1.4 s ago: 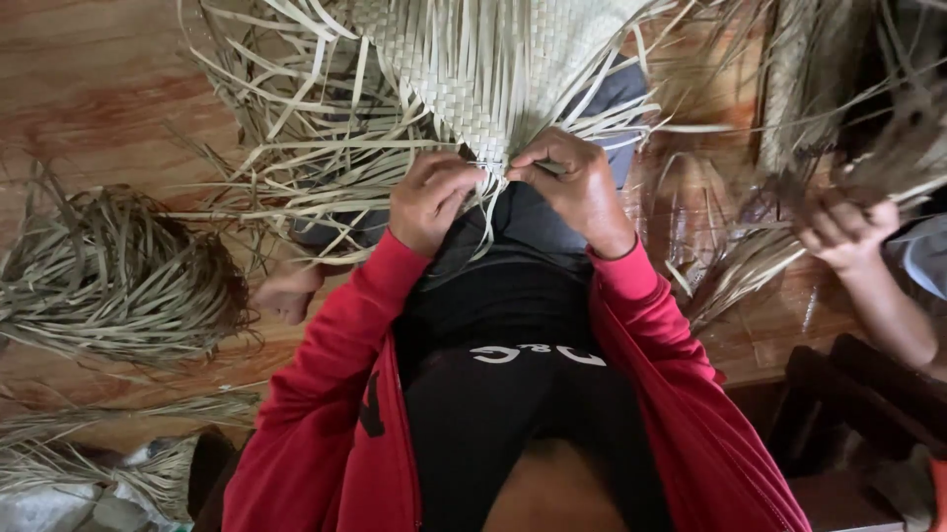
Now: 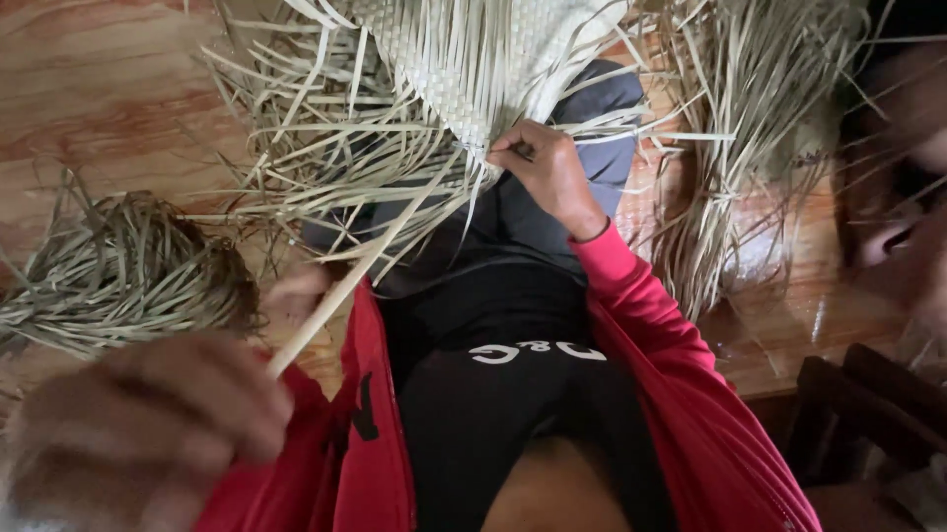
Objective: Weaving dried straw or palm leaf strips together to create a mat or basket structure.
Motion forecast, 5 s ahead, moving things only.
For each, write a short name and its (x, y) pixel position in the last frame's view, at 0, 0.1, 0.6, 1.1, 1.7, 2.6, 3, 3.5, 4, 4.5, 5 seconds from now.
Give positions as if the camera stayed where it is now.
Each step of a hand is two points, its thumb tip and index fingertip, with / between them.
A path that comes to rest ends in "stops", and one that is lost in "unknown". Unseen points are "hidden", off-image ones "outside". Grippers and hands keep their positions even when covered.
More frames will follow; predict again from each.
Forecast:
left hand: (200, 515)/(188, 507) outside/(191, 530) (446, 173)/(453, 166) (464, 157)/(461, 152) (464, 151)/(457, 146) (472, 160)/(465, 156) (465, 172)/(461, 169) (469, 169)/(457, 173) (488, 159)/(463, 185) (489, 170)/(472, 190) (487, 173)/(471, 185)
right hand: (491, 156)/(495, 153) (492, 158)/(495, 155) (489, 158)/(499, 150) (495, 157)/(500, 151) (494, 160)/(497, 155) (493, 156)/(493, 155) (504, 166)/(493, 160) (512, 163)/(492, 159) (512, 155)/(506, 152) (523, 166)/(505, 162) (529, 173)/(518, 168)

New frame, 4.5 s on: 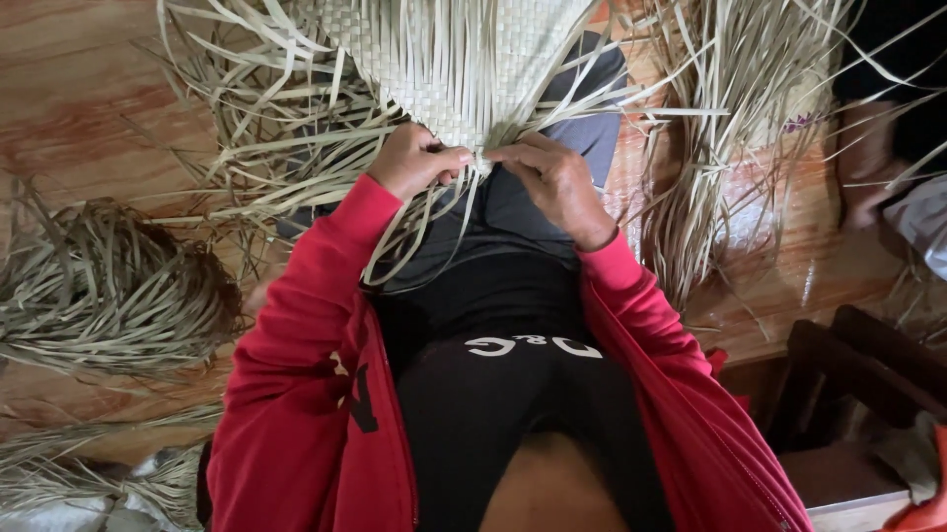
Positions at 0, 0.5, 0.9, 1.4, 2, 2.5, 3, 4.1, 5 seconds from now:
partly woven palm-leaf mat: (459, 52) (458, 52) (454, 52) (454, 55) (453, 52) (454, 48) (453, 48) (460, 27) (428, 8)
small metal weaving needle: (484, 152) (491, 154) (532, 144) (633, 143) (567, 140) (497, 137) (565, 128) (500, 134) (465, 136)
left hand: (471, 159)/(455, 180) (470, 162)/(453, 175) (460, 159)/(445, 174) (458, 162)/(439, 176) (456, 154)/(438, 171) (456, 128)/(439, 146) (454, 130)/(433, 144) (455, 143)/(455, 144) (421, 136)/(403, 122)
right hand: (506, 155)/(488, 152) (513, 162)/(502, 156) (558, 154)/(540, 147) (652, 154)/(643, 144) (672, 141)/(672, 149) (480, 150)/(497, 140) (556, 144)/(570, 142) (476, 152)/(488, 143) (443, 141)/(452, 146)

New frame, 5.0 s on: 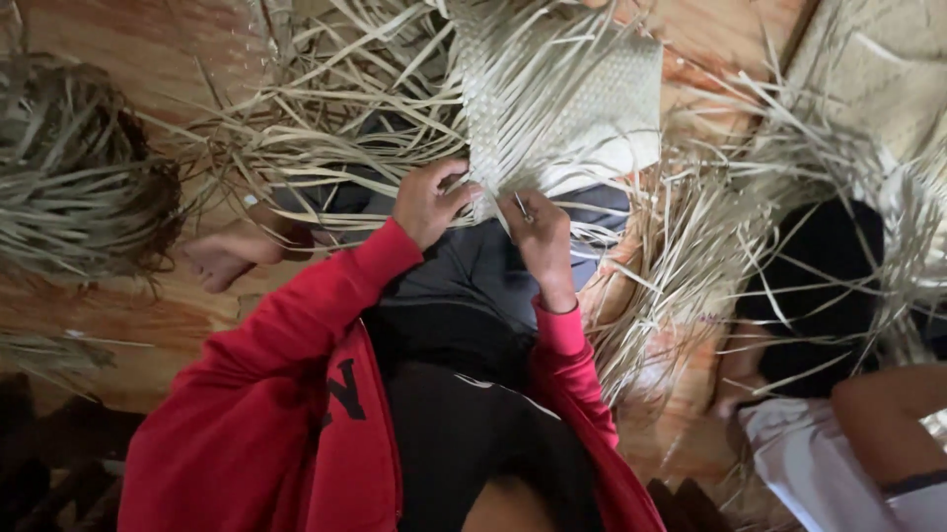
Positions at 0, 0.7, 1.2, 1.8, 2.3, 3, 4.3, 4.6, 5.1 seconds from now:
partly woven palm-leaf mat: (547, 106) (547, 98) (543, 96) (553, 111) (562, 133) (572, 119) (580, 110) (575, 106) (559, 121)
left hand: (485, 186)/(467, 166) (475, 167)/(470, 163) (470, 152)/(474, 165) (483, 166)/(477, 189) (490, 171)/(479, 198) (500, 197)/(472, 181) (509, 205)/(480, 218) (502, 203)/(472, 211) (496, 185)/(488, 200)
right hand: (503, 199)/(505, 207) (492, 200)/(498, 216) (491, 207)/(497, 218) (519, 223)/(514, 222) (534, 226)/(531, 212) (532, 233)/(524, 213) (535, 230)/(531, 218) stops

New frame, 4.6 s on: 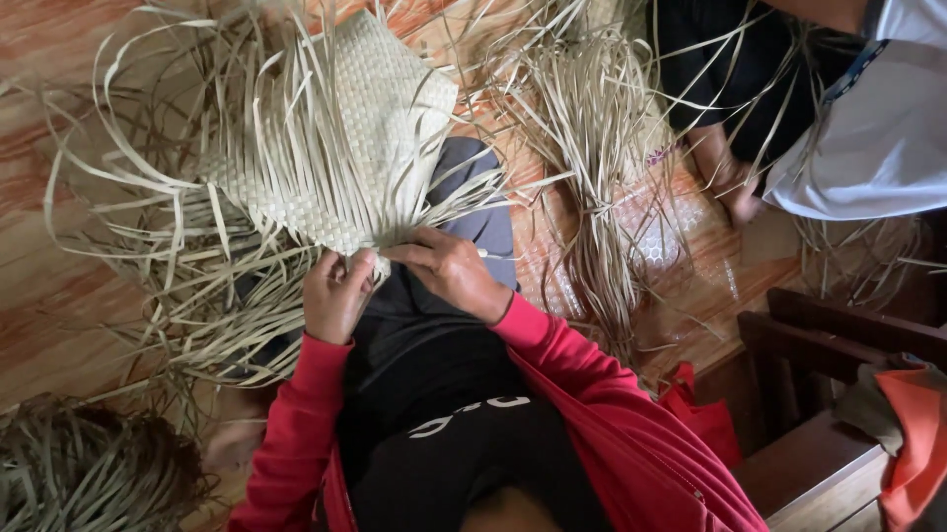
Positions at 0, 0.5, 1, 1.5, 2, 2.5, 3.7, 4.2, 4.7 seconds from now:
partly woven palm-leaf mat: (340, 140) (344, 161) (349, 174) (345, 175) (346, 175) (345, 174) (343, 165) (340, 139) (339, 143)
left hand: (372, 254)/(360, 279) (355, 246)/(363, 261) (358, 249)/(371, 265) (360, 251)/(370, 270) (359, 265)/(365, 274) (356, 264)/(362, 273) (365, 266)/(363, 267) (357, 265)/(348, 257) (356, 258)/(365, 253)

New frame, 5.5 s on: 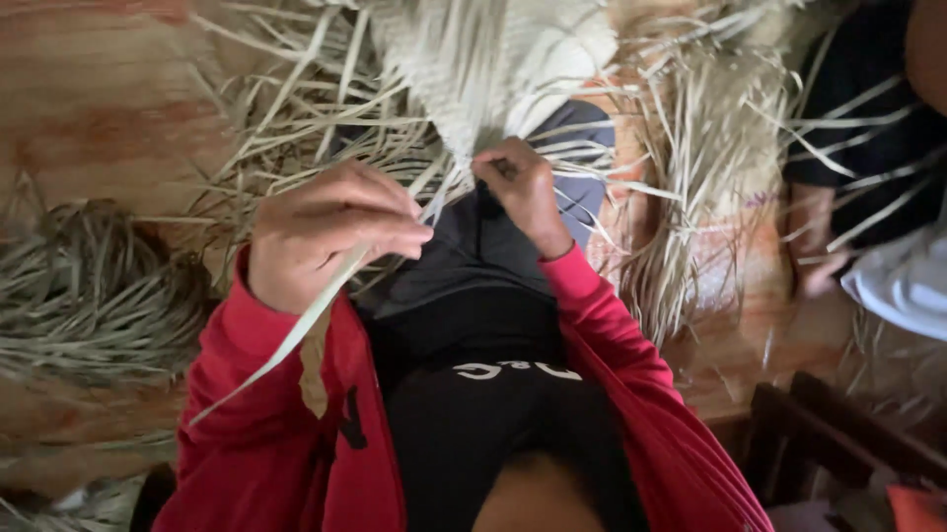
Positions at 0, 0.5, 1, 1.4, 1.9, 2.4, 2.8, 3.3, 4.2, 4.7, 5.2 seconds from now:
partly woven palm-leaf mat: (485, 62) (486, 53) (477, 45) (475, 51) (484, 48) (481, 47) (477, 86) (483, 94) (485, 97) (481, 87) (476, 81)
small metal weaving needle: (488, 163) (490, 162) (477, 173) (475, 175) (473, 177) (475, 180) (476, 183) (475, 185) (476, 180) (474, 181) (461, 180)
left hand: (418, 235)/(428, 235) (313, 323)/(292, 261) (442, 178)/(435, 171) (436, 176)/(430, 170) (440, 165)/(426, 162) (448, 173)/(424, 162) (456, 181)/(442, 173) (449, 183)/(441, 190) (428, 168)/(427, 174) (446, 198)/(432, 177) (456, 177)/(447, 172)
right hand: (475, 167)/(477, 161) (477, 168)/(479, 165) (467, 177)/(471, 168) (467, 180)/(468, 172) (468, 182)/(469, 172) (469, 183)/(468, 178) (475, 185)/(475, 182) (484, 187)/(476, 184) (482, 185)/(475, 179) (477, 190)/(476, 183) (470, 189)/(460, 181)

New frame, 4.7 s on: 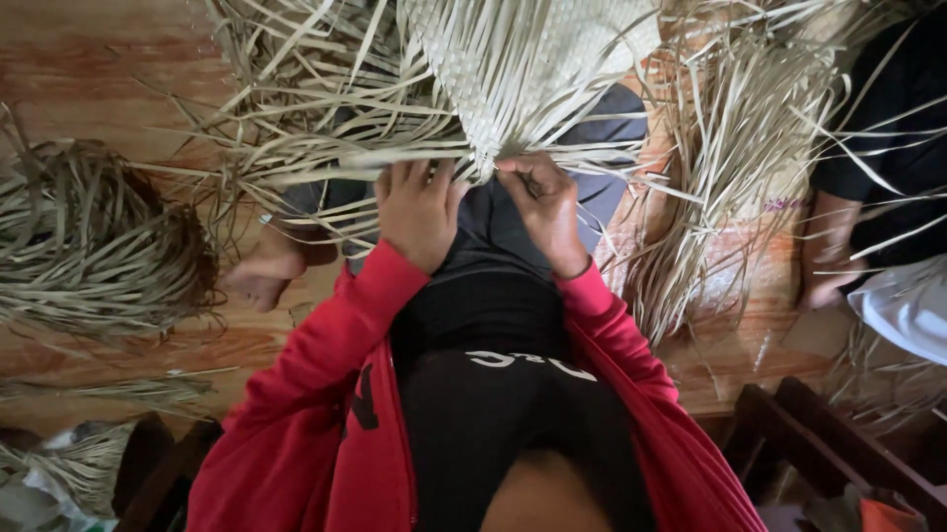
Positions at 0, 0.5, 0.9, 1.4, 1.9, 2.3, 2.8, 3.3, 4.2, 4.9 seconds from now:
partly woven palm-leaf mat: (518, 62) (512, 55) (512, 56) (515, 57) (508, 61) (504, 47) (510, 35) (508, 34) (512, 56) (519, 65)
small metal weaving needle: (497, 164) (484, 161) (483, 159) (491, 157) (508, 165) (545, 188) (627, 233) (627, 241) (502, 191) (510, 165)
left hand: (466, 179)/(452, 155) (477, 157)/(466, 149) (472, 154)/(468, 155) (481, 157)/(474, 163) (450, 142)/(450, 147) (466, 140)/(453, 142) (464, 138)/(443, 128) (461, 132)/(452, 128) (466, 150)/(469, 151) (476, 154)/(476, 162)
right hand: (499, 173)/(499, 166) (492, 172)/(483, 162) (495, 174)/(481, 165) (502, 168)/(489, 161) (522, 178)/(517, 169) (558, 204)/(553, 196) (637, 250)/(637, 240) (632, 256)/(633, 246) (516, 201)/(515, 193) (516, 174)/(507, 174)

